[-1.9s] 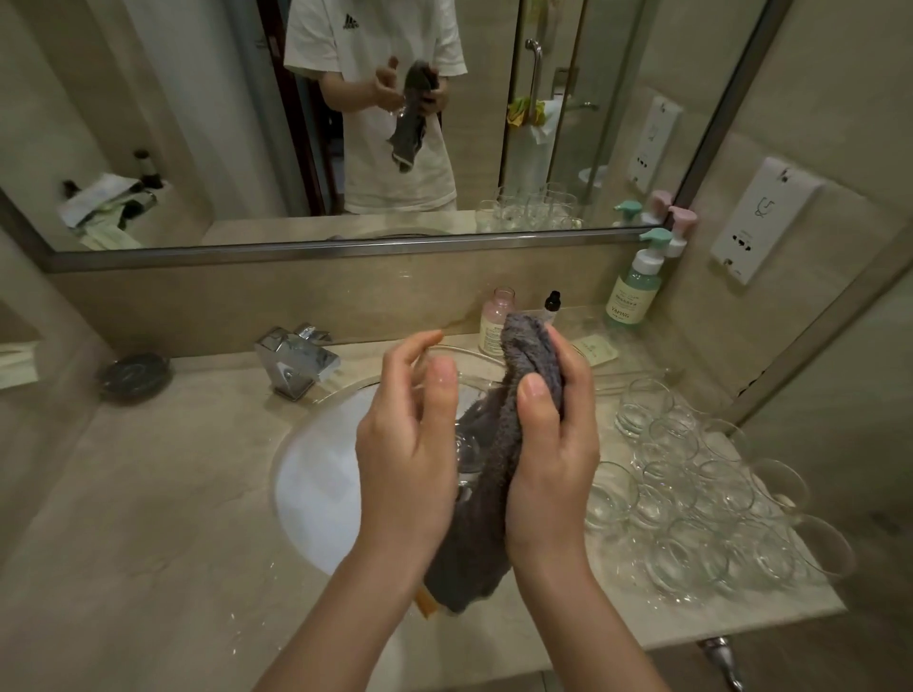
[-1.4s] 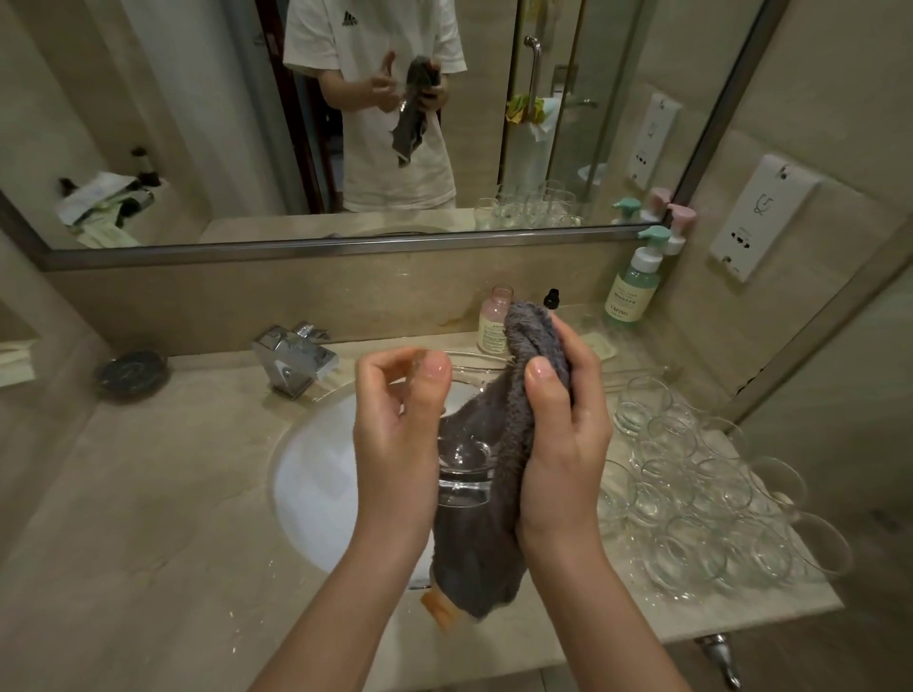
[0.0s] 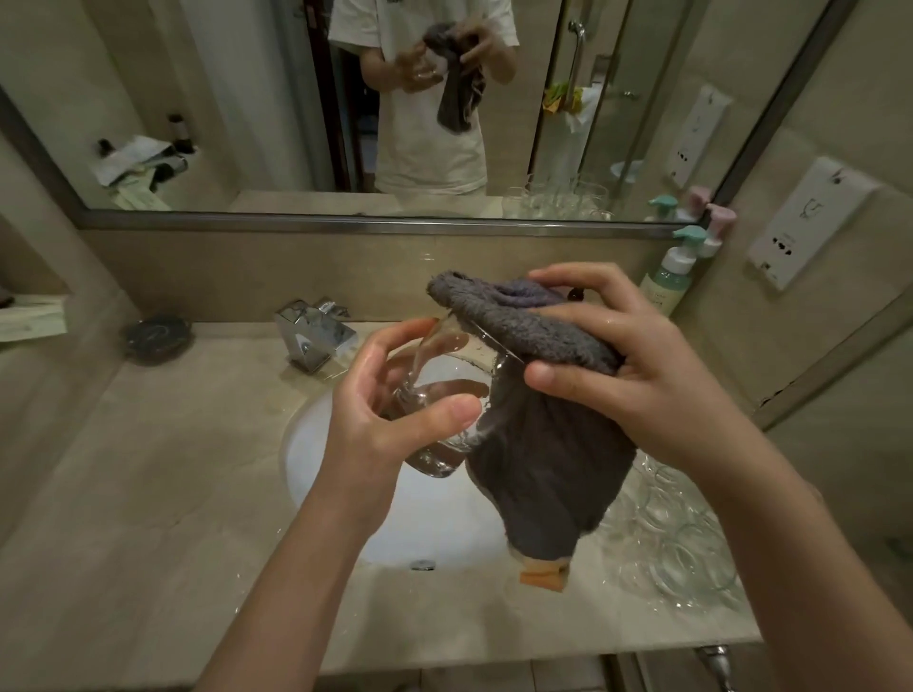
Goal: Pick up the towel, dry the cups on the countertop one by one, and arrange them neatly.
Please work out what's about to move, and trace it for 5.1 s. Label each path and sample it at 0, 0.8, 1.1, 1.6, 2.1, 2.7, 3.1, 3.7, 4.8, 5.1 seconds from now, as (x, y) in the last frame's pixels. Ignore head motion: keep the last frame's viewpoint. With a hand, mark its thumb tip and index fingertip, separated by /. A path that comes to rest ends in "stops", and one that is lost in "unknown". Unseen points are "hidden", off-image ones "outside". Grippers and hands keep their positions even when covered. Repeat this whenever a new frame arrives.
dark gray towel: (549, 421) (568, 545) (561, 569) (555, 561) (552, 558) (619, 553) (682, 583) (605, 589) (148, 597) (117, 621)
clear glass cup: (454, 397) (475, 461) (498, 479) (509, 452) (517, 463) (593, 468) (660, 498) (566, 487) (16, 504) outside
left hand: (473, 419)/(449, 326) (485, 470)/(496, 395) (511, 473)/(521, 417) (517, 504)/(528, 399) (517, 468)/(520, 392) (585, 482)/(575, 415) (624, 522)/(641, 430) (548, 486)/(557, 428) (76, 529)/(165, 431) outside/(104, 526)
right hand: (521, 377)/(506, 323) (513, 513)/(492, 483) (530, 525)/(523, 511) (534, 499)/(518, 488) (533, 519)/(525, 507) (591, 511)/(570, 482) (657, 531)/(626, 503) (588, 523)/(573, 514) (123, 540)/(139, 528) (46, 588)/(123, 556)

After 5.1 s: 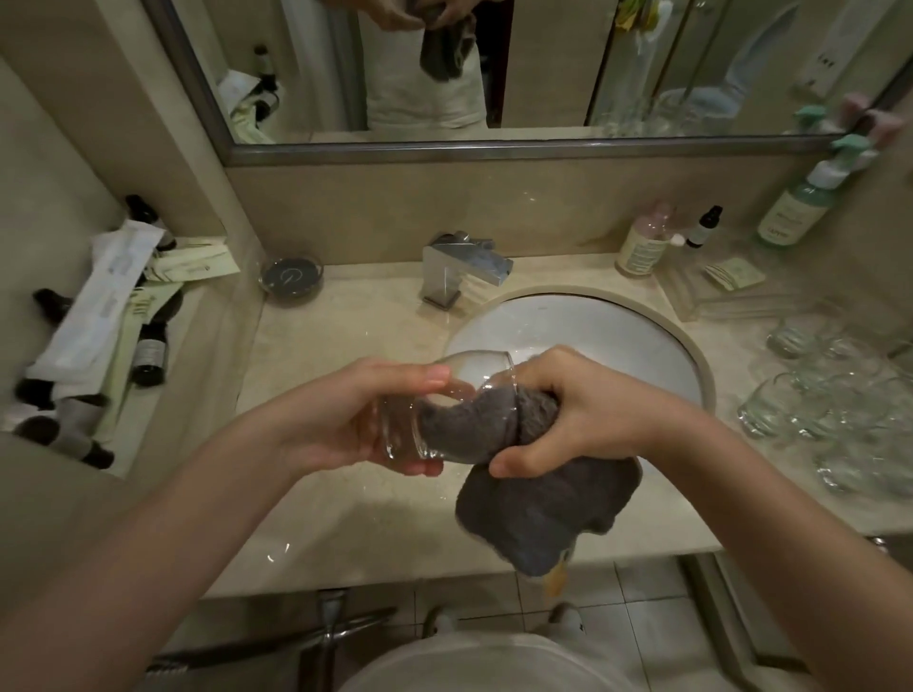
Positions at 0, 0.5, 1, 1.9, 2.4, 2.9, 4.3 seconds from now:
dark gray towel: (539, 485) (495, 475) (426, 399) (377, 403) (362, 410) (432, 436) outside
clear glass cup: (451, 410) (400, 437) (316, 348) (286, 327) (274, 327) stops
left hand: (464, 417)/(479, 412) (434, 445)/(441, 413) (344, 351)/(306, 313) (312, 332)/(269, 304) (302, 326)/(255, 304) (342, 328)/(334, 303) (792, 422)/(777, 389)
right hand: (485, 456)/(493, 439) (445, 449)/(429, 411) (417, 350)/(426, 337) (383, 362)/(388, 357) (363, 367)/(375, 367) (453, 389)/(453, 381) outside

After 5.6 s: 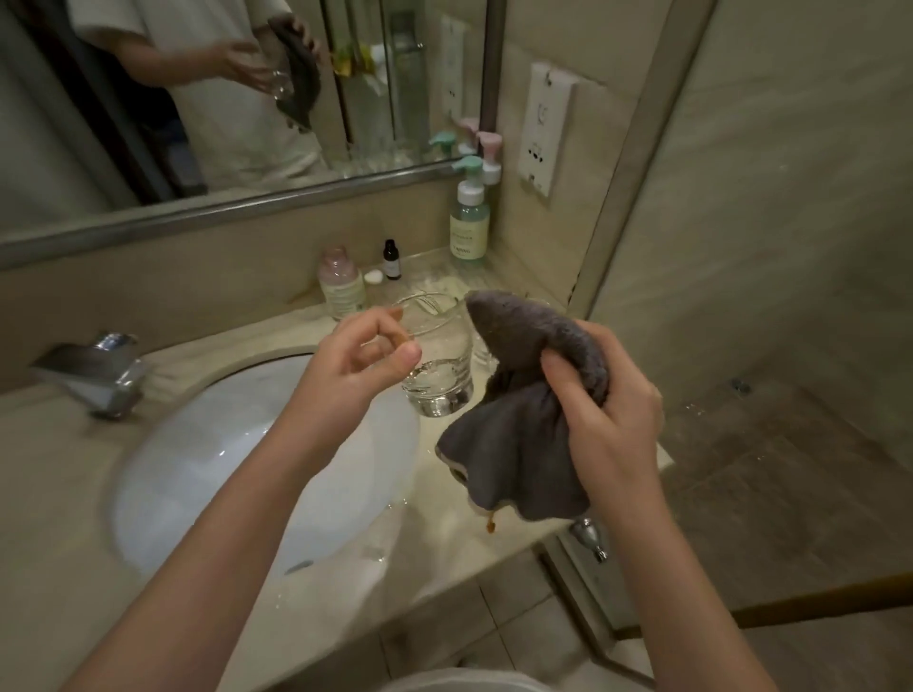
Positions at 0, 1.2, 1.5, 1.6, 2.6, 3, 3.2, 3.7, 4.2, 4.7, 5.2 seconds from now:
dark gray towel: (522, 417) (161, 440) (36, 449) outside outside outside outside outside outside outside outside
clear glass cup: (435, 355) (188, 314) (54, 317) (12, 339) outside outside outside outside outside outside outside
left hand: (422, 348)/(410, 359) (11, 243)/(76, 197) outside outside outside outside outside outside outside outside outside
right hand: (548, 350)/(543, 331) (127, 356)/(226, 213) outside/(128, 216) outside/(83, 229) outside outside outside outside outside outside outside

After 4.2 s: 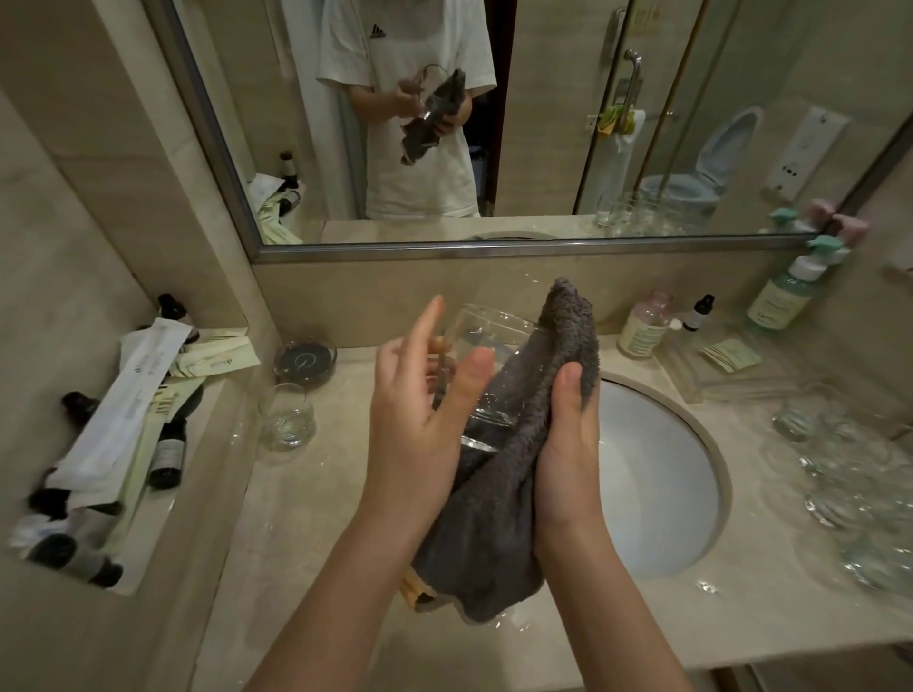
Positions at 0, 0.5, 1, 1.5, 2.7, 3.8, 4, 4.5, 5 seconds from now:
dark gray towel: (502, 471) (508, 467) (574, 425) (633, 459) (629, 573) (597, 515) (566, 518) (572, 516) (590, 529)
clear glass cup: (488, 378) (501, 380) (480, 378) (493, 390) (536, 488) (496, 434) (497, 435) (504, 461) (516, 451)
left hand: (490, 350)/(456, 292) (508, 366)/(493, 314) (507, 434)/(465, 335) (495, 436)/(509, 326) (530, 521)/(562, 430) (493, 441)/(517, 384) (492, 435)/(521, 386) (494, 463)/(532, 411) (505, 496)/(540, 401)
right hand: (563, 362)/(545, 327) (576, 364)/(552, 326) (570, 357)/(572, 316) (574, 427)/(559, 340) (586, 555)/(554, 531) (561, 491)/(524, 412) (549, 490)/(500, 441) (517, 532)/(505, 500) (551, 500)/(533, 480)

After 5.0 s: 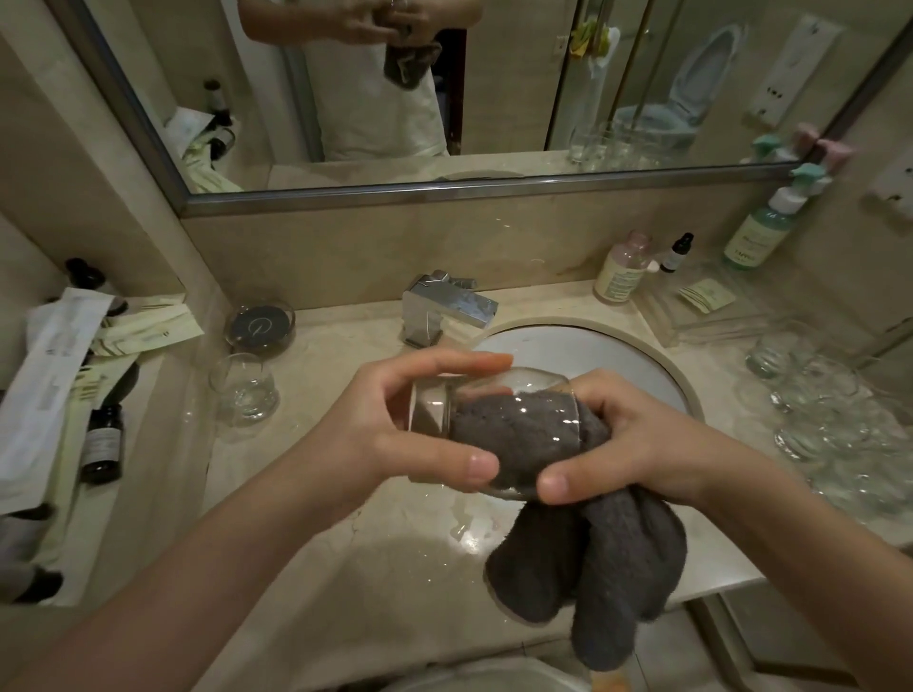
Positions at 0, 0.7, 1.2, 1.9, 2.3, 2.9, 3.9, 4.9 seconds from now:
dark gray towel: (585, 521) (610, 544) (608, 546) (613, 541) (595, 547) (588, 554) (429, 464) (416, 477)
clear glass cup: (495, 431) (523, 467) (527, 475) (499, 480) (486, 490) (461, 536) (297, 374) (291, 374)
left hand: (484, 487)/(520, 369) (514, 473)/(540, 390) (513, 514)/(544, 382) (506, 494)/(532, 418) (505, 527)/(514, 392) (483, 514)/(511, 494) (329, 384)/(291, 333) (323, 385)/(290, 342)
right hand: (538, 487)/(516, 467) (561, 519)/(536, 496) (578, 546)/(532, 497) (553, 536)/(537, 506) (525, 521)/(530, 510) (516, 553)/(497, 528) (406, 391)/(407, 397) (402, 406)/(403, 414)

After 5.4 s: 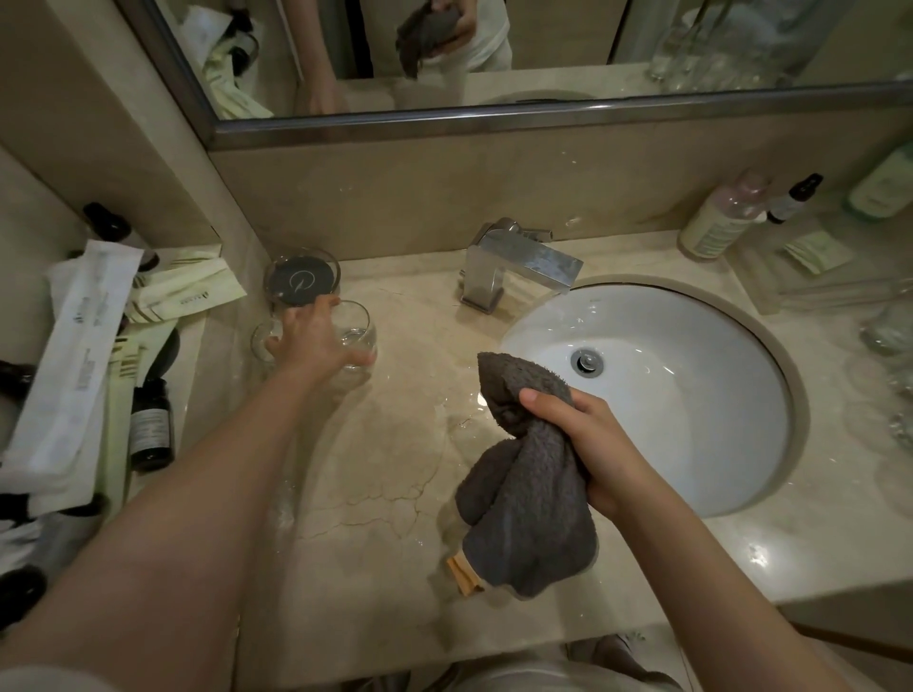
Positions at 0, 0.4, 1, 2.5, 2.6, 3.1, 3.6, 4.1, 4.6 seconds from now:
dark gray towel: (528, 485) (632, 505) outside outside outside outside outside outside outside
left hand: (373, 358)/(335, 302) (438, 354)/(419, 316) (792, 418)/(771, 374) outside outside outside outside outside outside
right hand: (518, 395)/(510, 404) (644, 411)/(616, 413) outside outside outside outside outside outside outside

